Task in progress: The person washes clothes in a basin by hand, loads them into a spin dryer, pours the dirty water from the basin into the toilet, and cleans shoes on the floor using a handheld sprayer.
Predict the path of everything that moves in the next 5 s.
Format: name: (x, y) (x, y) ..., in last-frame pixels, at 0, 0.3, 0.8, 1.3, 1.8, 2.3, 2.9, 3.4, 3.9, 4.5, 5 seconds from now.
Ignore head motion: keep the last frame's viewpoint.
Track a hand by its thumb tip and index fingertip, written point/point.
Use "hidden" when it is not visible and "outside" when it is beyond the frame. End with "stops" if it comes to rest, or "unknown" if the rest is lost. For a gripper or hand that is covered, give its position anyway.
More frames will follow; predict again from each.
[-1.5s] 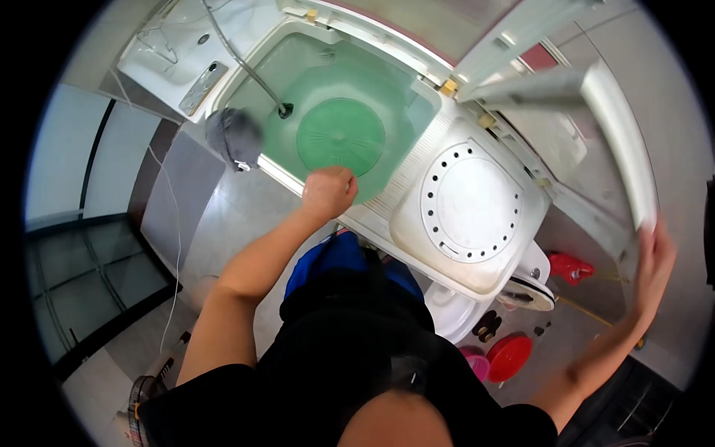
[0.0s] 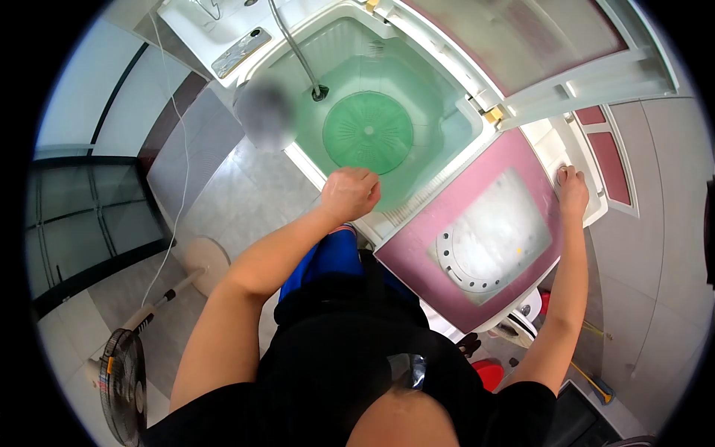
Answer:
left hand: (375, 185)/(368, 186) (376, 184)/(370, 186) (376, 185)/(370, 186) (376, 183)/(370, 185) (377, 184)/(370, 186) (374, 185)/(367, 188) (385, 191)/(375, 181) (370, 281)/(363, 264) (346, 329)/(343, 325) (447, 433)/(447, 430) (412, 407)/(411, 403)
right hand: (562, 170)/(568, 172) (562, 171)/(567, 174) (562, 171)/(567, 173) (562, 171)/(568, 173) (563, 172)/(567, 173) (589, 250)/(585, 249) (301, 380)/(291, 374) (316, 410)/(313, 408) (345, 433)/(342, 432) outside (408, 444)/(406, 443)

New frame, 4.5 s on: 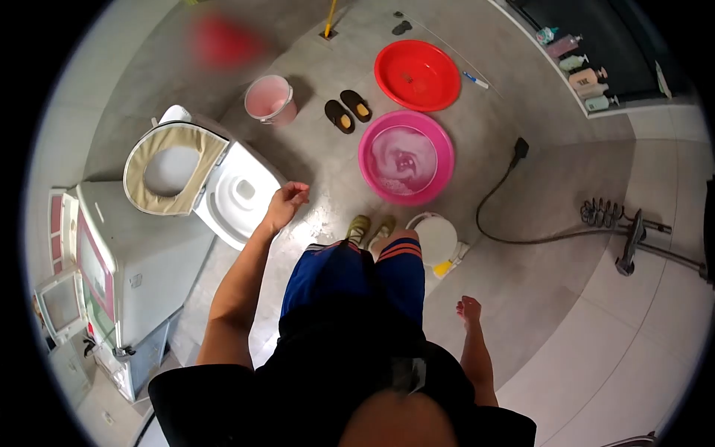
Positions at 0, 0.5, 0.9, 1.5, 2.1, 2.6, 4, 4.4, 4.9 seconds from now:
pink plastic basin: (406, 158) (406, 158) (406, 158) (399, 156) (361, 156) (350, 155) (339, 153) (337, 147) (348, 158)
left hand: (305, 192)/(307, 188) (291, 248)/(292, 246) (353, 166)/(350, 166) (355, 176)/(360, 175) (323, 202)/(326, 194) (327, 219)/(328, 210) (332, 218)/(336, 212) (330, 211)/(335, 206) (313, 211)/(315, 215)
right hand: (462, 297)/(460, 296) (479, 208)/(477, 210) (460, 159)/(461, 162) (444, 131)/(442, 136) (403, 101)/(406, 109) (365, 79)/(368, 76) (300, 86)/(302, 79) (289, 87)/(292, 81) (343, 81)/(353, 82)

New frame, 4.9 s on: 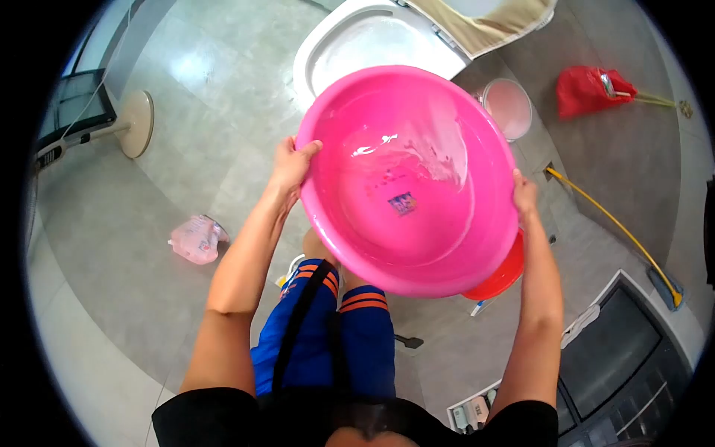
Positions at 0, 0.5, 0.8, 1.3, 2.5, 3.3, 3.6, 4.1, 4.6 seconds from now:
pink plastic basin: (409, 181) (405, 152) (437, 164) (416, 153) (455, 133) (463, 107) (462, 113) (442, 191) (413, 224)
left hand: (320, 139)/(314, 141) (268, 148)/(272, 154) (294, 128)/(312, 133) (292, 90)/(294, 106) (330, 113)/(336, 118) (359, 142)/(366, 148) (358, 143)/(363, 147) (343, 191)/(349, 187) (378, 240)/(378, 237)
right hand: (515, 169)/(510, 178) (537, 198)/(530, 197) (572, 199)/(566, 197) (527, 215)/(522, 217) (514, 24)/(525, 26) outside outside (531, 222)/(553, 206) (467, 353)/(474, 349)

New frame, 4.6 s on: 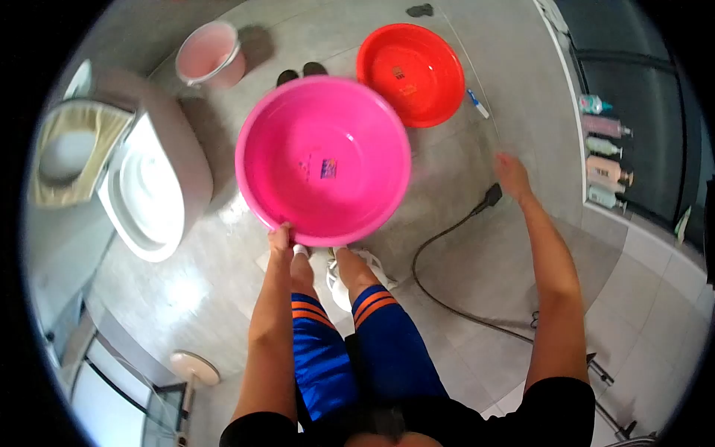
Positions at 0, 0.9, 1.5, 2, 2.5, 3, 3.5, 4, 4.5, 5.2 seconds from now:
pink plastic basin: (323, 161) (398, 177) (401, 173) (412, 169) (397, 162) stops
dark handheld shower head: (492, 197) (492, 197) (493, 198) (508, 183) (416, 178) (400, 173) (392, 173) (382, 162) (386, 153) (388, 148)
left hand: (290, 223)/(290, 220) (360, 190)/(359, 184) (361, 175)/(358, 168) (370, 158)/(360, 146) (405, 189)/(426, 176) (388, 188)/(407, 171) (387, 186)/(403, 173) (380, 175)/(399, 167) (381, 176)/(393, 155) (320, 152)/(316, 134)
right hand: (495, 165)/(497, 152) (465, 224)/(468, 224) (479, 205)/(485, 210) (491, 209)/(500, 208) (430, 202)/(429, 187) (589, 356)/(597, 358) (580, 373)/(581, 377) (420, 198)/(425, 180) (411, 185)/(411, 174) (412, 172)/(414, 164)

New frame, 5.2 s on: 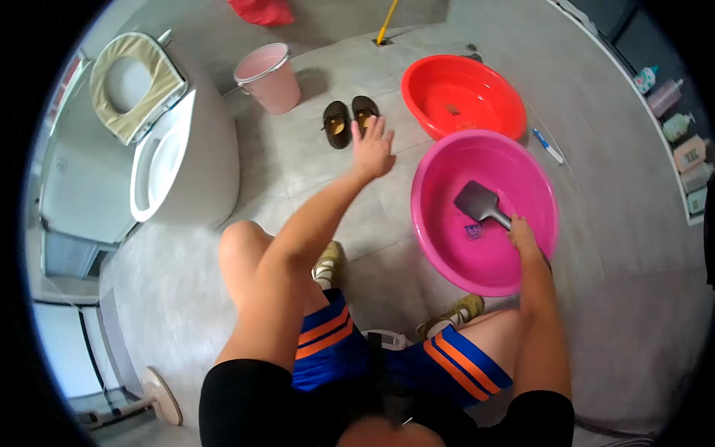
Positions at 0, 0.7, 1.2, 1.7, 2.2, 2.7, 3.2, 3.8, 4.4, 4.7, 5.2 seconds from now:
dark handheld shower head: (479, 203) (467, 207) (477, 138) (337, 56) (328, 88) (336, 86) (339, 62) (322, 86) (324, 84) (330, 88) (338, 88)
dark shoe with yellow insole: (336, 124) (336, 124) (336, 124) (345, 131) (348, 143) (346, 140) (346, 116) (333, 149) (326, 155) (328, 156) (333, 154)
dark shoe with yellow insole: (365, 113) (365, 113) (365, 113) (366, 123) (364, 140) stops
left hand: (392, 158)/(390, 131) (251, 183)/(249, 165) (342, 145)/(354, 127) (358, 142)/(356, 137) (347, 141)/(348, 145) (328, 128)/(336, 125) (322, 114)/(329, 110) (322, 134)/(325, 140) (343, 136)/(338, 121) (346, 131)/(337, 123) (341, 122)/(334, 123)
right hand: (510, 231)/(513, 220) (486, 222)/(491, 206) (487, 168)/(503, 146) (347, 72)/(361, 65) (339, 101)/(351, 93) (345, 99)/(358, 95) (345, 84)/(361, 78) (331, 100)/(344, 93) (335, 97)/(346, 90) (339, 101)/(350, 95) (347, 101)/(357, 96)

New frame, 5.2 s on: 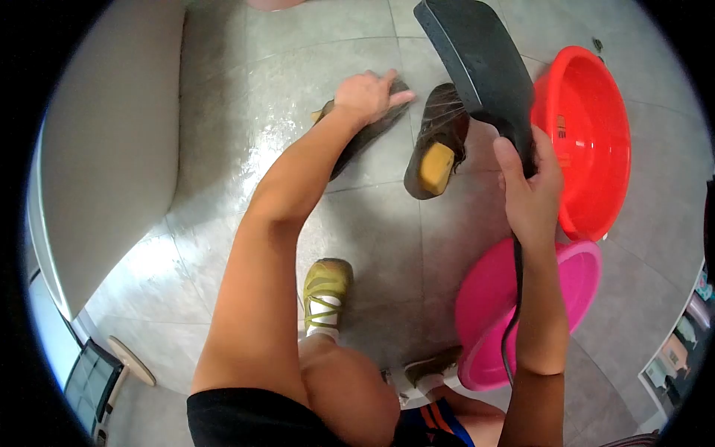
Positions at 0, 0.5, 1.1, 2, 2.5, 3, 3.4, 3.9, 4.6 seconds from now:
dark handheld shower head: (480, 67) (483, 70) (527, 81) (514, 84) (517, 88) (490, 88) (489, 88) (521, 87) (536, 88)
dark shoe with yellow insole: (363, 126) (353, 140) (340, 133) (333, 132) stops
dark shoe with yellow insole: (438, 142) (438, 142) (438, 142) (421, 129) (424, 146) (431, 145) (444, 114) (452, 78) (450, 80)
left hand: (412, 95)/(390, 79) (412, 107)/(418, 83) (442, 106)/(429, 98) (462, 140)/(464, 107) (450, 80)/(439, 75) (412, 131)/(429, 109) (426, 99)/(429, 96) (438, 89)/(443, 86) (454, 85)/(462, 81)
right hand: (499, 141)/(515, 126) (501, 133)/(516, 123) (531, 135)/(546, 128) (517, 134)/(530, 133) (520, 134)/(532, 133) (500, 138)/(522, 132) (500, 140)/(520, 133) (521, 141)/(540, 137) (532, 143)/(552, 139)

